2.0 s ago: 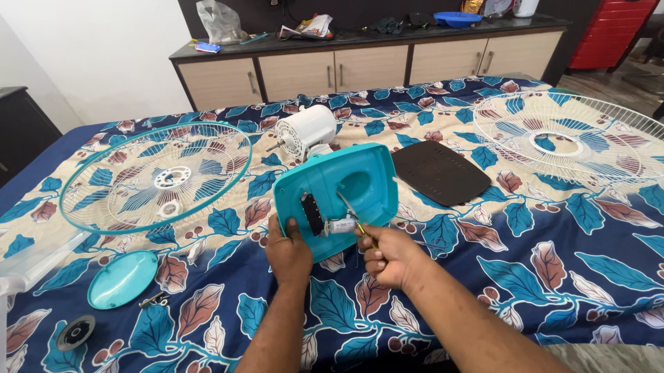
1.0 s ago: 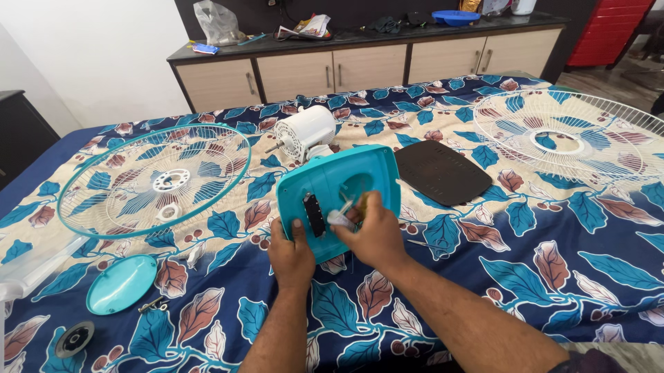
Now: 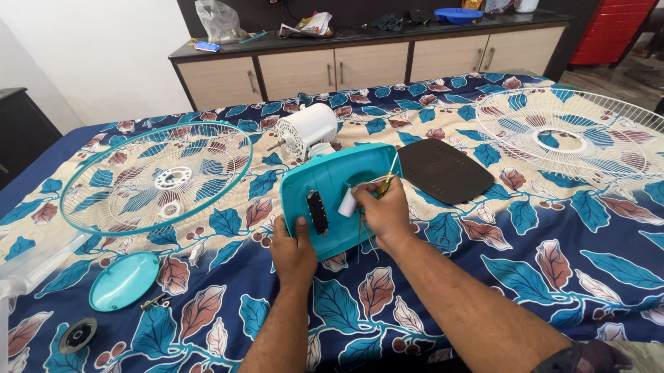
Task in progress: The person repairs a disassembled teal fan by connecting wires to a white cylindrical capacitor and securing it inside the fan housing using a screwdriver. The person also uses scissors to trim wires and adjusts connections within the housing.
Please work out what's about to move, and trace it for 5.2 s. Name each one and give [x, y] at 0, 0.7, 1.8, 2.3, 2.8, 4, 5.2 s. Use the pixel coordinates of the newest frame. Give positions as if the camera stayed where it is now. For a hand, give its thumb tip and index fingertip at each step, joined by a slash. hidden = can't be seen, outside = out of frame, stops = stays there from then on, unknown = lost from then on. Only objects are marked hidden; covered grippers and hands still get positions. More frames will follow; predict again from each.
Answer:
white cylindrical capacitor: [349, 202] [357, 199] [360, 198] [360, 198] [367, 206] [366, 209] [357, 200]
yellow-handled screwdriver: [386, 182] [398, 185] [381, 234] [383, 234] [366, 222] [382, 197] [392, 186]
right hand: [353, 190]/[368, 185] [366, 190]/[382, 192] [376, 239]/[382, 232] [376, 235]/[382, 231] [370, 228]/[378, 227] [370, 225]/[383, 204] [371, 207]/[390, 190]

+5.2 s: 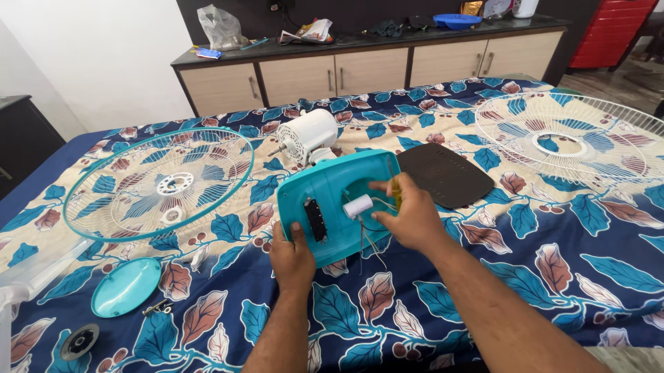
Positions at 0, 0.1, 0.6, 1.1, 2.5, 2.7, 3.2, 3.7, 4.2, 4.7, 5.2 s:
yellow-handled screwdriver: [395, 192] [416, 190] [462, 226] hidden [481, 249] stops
small metal scissors: hidden hidden hidden hidden [191, 277] [199, 290] [203, 295] stops
left hand: [297, 218]/[297, 225] [298, 219]/[296, 224] [290, 213]/[271, 212] [263, 247]/[261, 250] [204, 282]/[202, 290] [203, 296]/[191, 297] [324, 286]/[315, 274] [362, 254]/[352, 240] [353, 244]/[352, 241] [346, 243]/[344, 240] [339, 241]/[340, 245]
right hand: [374, 213]/[393, 196] [387, 197]/[411, 194] [460, 236]/[464, 227] [442, 257]/[437, 239] [367, 268]/[373, 266] [398, 240]/[401, 242] [371, 251]/[372, 244] [367, 252]/[363, 245] [363, 259]/[365, 257] [358, 259]/[353, 233] [347, 243]/[346, 236]

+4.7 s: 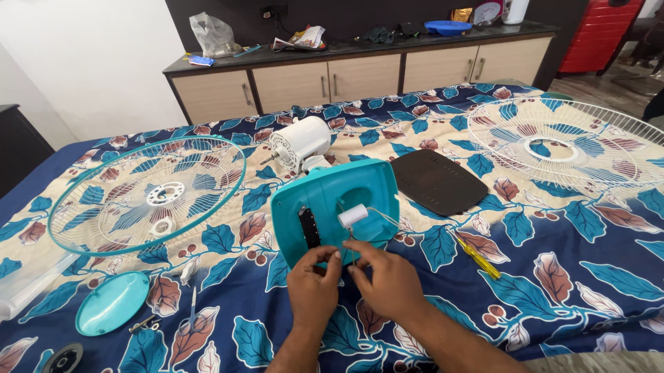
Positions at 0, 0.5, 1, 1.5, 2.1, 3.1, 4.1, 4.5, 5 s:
left hand: [339, 254]/[336, 251] [332, 251]/[333, 255] [331, 255]/[327, 248] [332, 250]/[333, 257] [336, 252]/[329, 268] [332, 251]/[326, 252] [330, 251]/[328, 255] [331, 250]/[327, 249] [302, 246]/[269, 231]
right hand: [351, 270]/[346, 243] [340, 254]/[339, 247] [341, 252]/[341, 246] [341, 254]/[338, 248] [351, 245]/[350, 239] [358, 248]/[356, 240] [343, 254]/[342, 245] [340, 254]/[339, 249] [332, 243]/[330, 237]

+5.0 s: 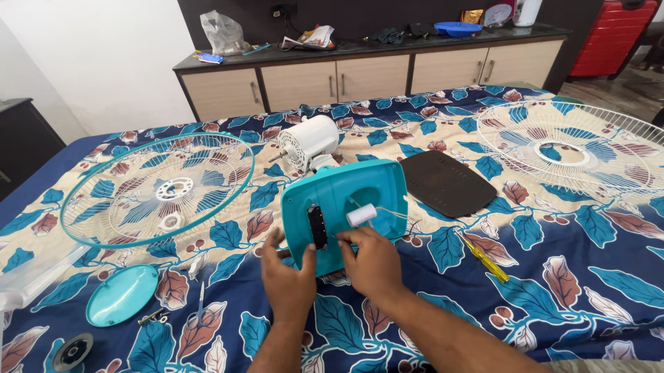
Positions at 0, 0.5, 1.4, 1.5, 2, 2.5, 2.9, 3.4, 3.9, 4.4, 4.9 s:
small metal scissors: [200, 306] [200, 306] [200, 306] [200, 306] [200, 306] [244, 295] [278, 286] [317, 277] [328, 278] [344, 276] [343, 273]
left hand: [311, 244]/[279, 228] [319, 245]/[293, 230] [334, 253]/[330, 251] [334, 252]/[329, 253] [332, 252]/[327, 255] [240, 280]/[221, 271] [202, 301]/[192, 298] [308, 287]/[321, 272] [339, 284]/[341, 272] [354, 291]/[345, 273] [354, 287]/[346, 267]
right hand: [341, 242]/[339, 236] [335, 236]/[336, 233] [338, 256]/[339, 251] [335, 257]/[338, 253] [335, 260]/[337, 255] [338, 259]/[338, 256] [337, 257]/[339, 254] [338, 258]/[340, 255] [339, 257]/[339, 253] stops

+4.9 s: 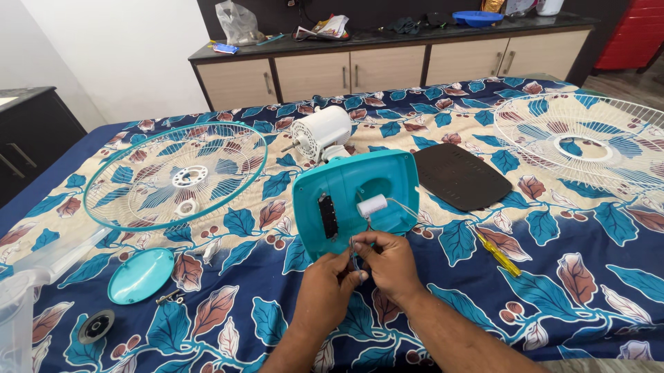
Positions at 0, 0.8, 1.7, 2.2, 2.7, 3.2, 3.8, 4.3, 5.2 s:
small metal scissors: [354, 261] [355, 260] [355, 259] [354, 259] [352, 252] [296, 262] [244, 273] stops
left hand: [365, 276]/[357, 256] [367, 273]/[355, 264] [367, 272]/[355, 262] [367, 271]/[356, 260] [359, 267]/[359, 255] [268, 271]/[261, 248] [229, 287]/[243, 270] [341, 261]/[337, 248] [339, 255]/[334, 255]

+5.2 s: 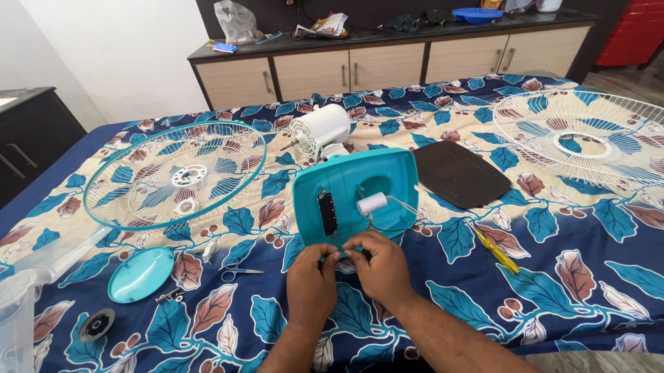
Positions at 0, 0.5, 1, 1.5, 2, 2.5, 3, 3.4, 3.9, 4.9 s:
teal fan base with white motor: [355, 202] [355, 202] [357, 202] [355, 204] [351, 197] [342, 191] [348, 193] stops
left hand: [338, 253]/[333, 253] [331, 250]/[329, 250] [323, 230]/[287, 219] [316, 230]/[301, 216] [310, 225]/[309, 222] [303, 225]/[312, 221] [309, 226]/[317, 224] [309, 227]/[318, 223] [309, 226]/[317, 225] [312, 225]/[310, 222]
right hand: [346, 252]/[346, 248] [344, 252]/[344, 246] [357, 234]/[358, 230] [350, 227]/[351, 224] [348, 224]/[351, 222] [342, 219]/[343, 217] [342, 220]/[342, 218] [341, 223]/[341, 221] [342, 223]/[342, 221] [344, 230]/[348, 223]

